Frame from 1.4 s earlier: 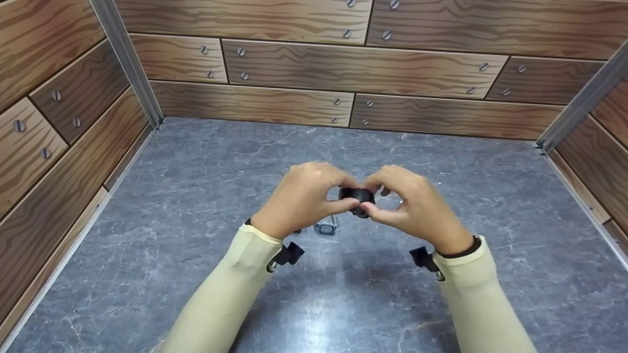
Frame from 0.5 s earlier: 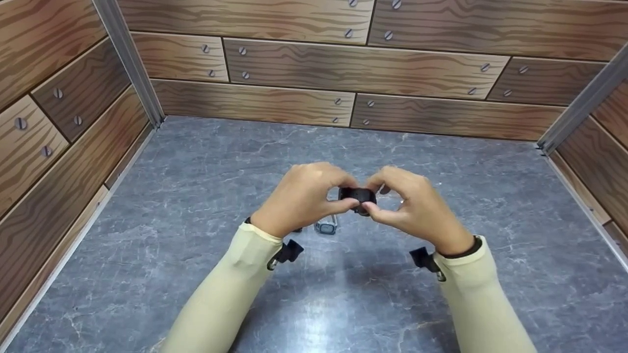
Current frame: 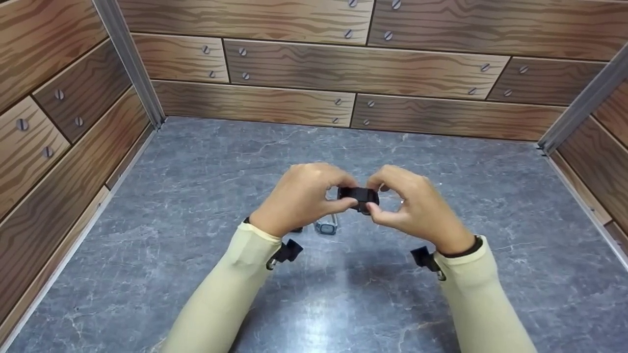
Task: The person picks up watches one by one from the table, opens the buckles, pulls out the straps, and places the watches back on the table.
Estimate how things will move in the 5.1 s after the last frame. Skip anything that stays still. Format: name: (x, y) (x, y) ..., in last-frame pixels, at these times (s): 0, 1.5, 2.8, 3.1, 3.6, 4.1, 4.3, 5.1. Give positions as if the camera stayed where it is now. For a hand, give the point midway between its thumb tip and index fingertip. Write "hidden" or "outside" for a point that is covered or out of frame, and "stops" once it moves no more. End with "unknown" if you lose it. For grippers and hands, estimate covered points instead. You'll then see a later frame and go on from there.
right hand: (376, 203) (377, 193) (373, 190) (372, 196) stops

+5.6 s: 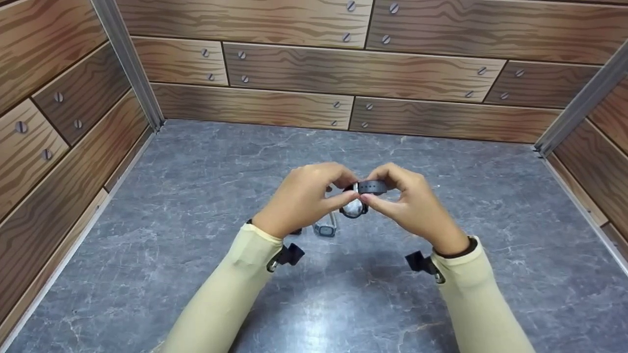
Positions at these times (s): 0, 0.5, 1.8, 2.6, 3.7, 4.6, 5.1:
black wristwatch with round case: (357, 199) (357, 199) (359, 202) (355, 209) (357, 208) (353, 217) (356, 209)

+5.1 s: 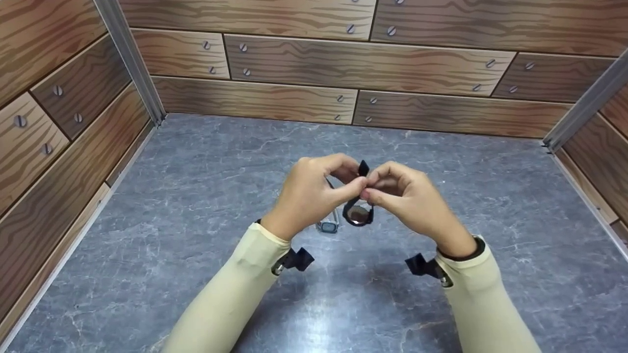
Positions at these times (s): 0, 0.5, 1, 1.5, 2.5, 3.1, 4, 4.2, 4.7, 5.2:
black wristwatch with round case: (359, 206) (365, 197) (358, 190) (352, 195) (356, 204) (354, 215) (377, 207) (380, 207) (377, 209) (374, 213)
right hand: (373, 195) (375, 188) (375, 192) (375, 190) (367, 195) (371, 201) (388, 190) (395, 189) (389, 183) (385, 194)

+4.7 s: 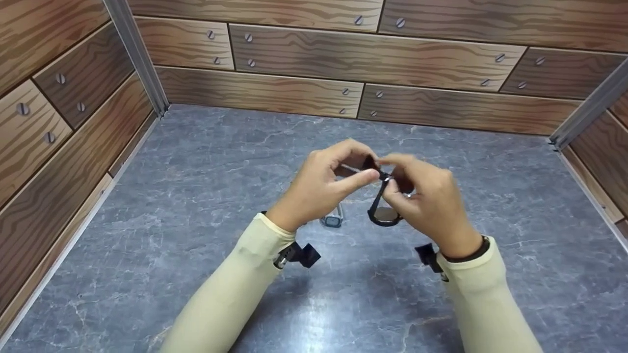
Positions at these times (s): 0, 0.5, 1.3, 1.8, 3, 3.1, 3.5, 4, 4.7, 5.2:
black wristwatch with round case: (384, 204) (381, 207) (376, 200) (376, 196) (367, 184) (372, 188) (375, 190) (379, 192) (382, 188) (383, 187)
right hand: (396, 178) (392, 188) (387, 188) (392, 184) (392, 179) (389, 177) (386, 177) (389, 182) (392, 182) (394, 180)

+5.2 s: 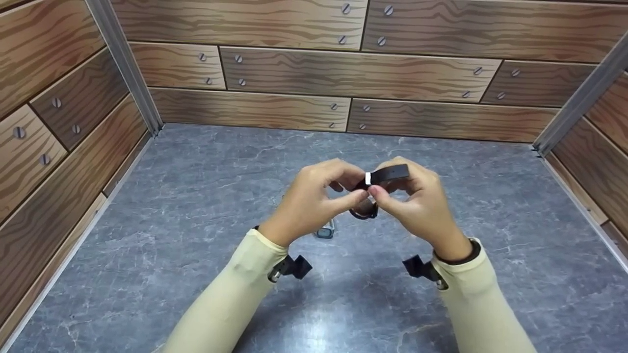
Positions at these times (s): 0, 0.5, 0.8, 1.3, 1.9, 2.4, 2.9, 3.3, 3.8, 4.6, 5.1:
black wristwatch with round case: (368, 196) (366, 196) (366, 196) (365, 195) (365, 198) (363, 195) (361, 190) (358, 186) (362, 180) (362, 177) (365, 183)
left hand: (374, 192) (372, 189) (372, 190) (371, 189) (377, 190) (372, 190) (368, 186) (365, 176) (356, 173) (349, 168) (360, 167)
right hand: (378, 189) (378, 186) (377, 188) (381, 185) (378, 187) (381, 185) (387, 176) (393, 170) (409, 158) (402, 159) (395, 164)

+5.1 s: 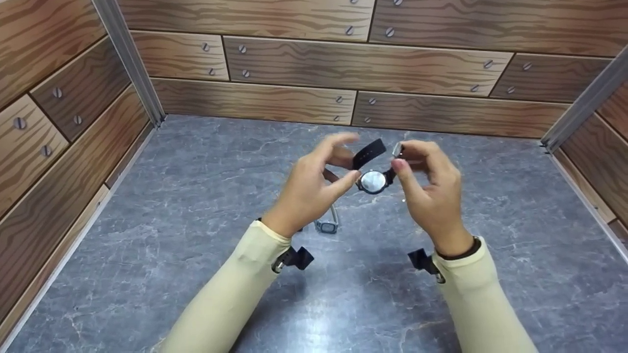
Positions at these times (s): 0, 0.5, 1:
black wristwatch with round case: (372, 179) (371, 187) (359, 209)
left hand: (367, 163) (369, 178) (359, 198)
right hand: (403, 160) (388, 169) (371, 197)

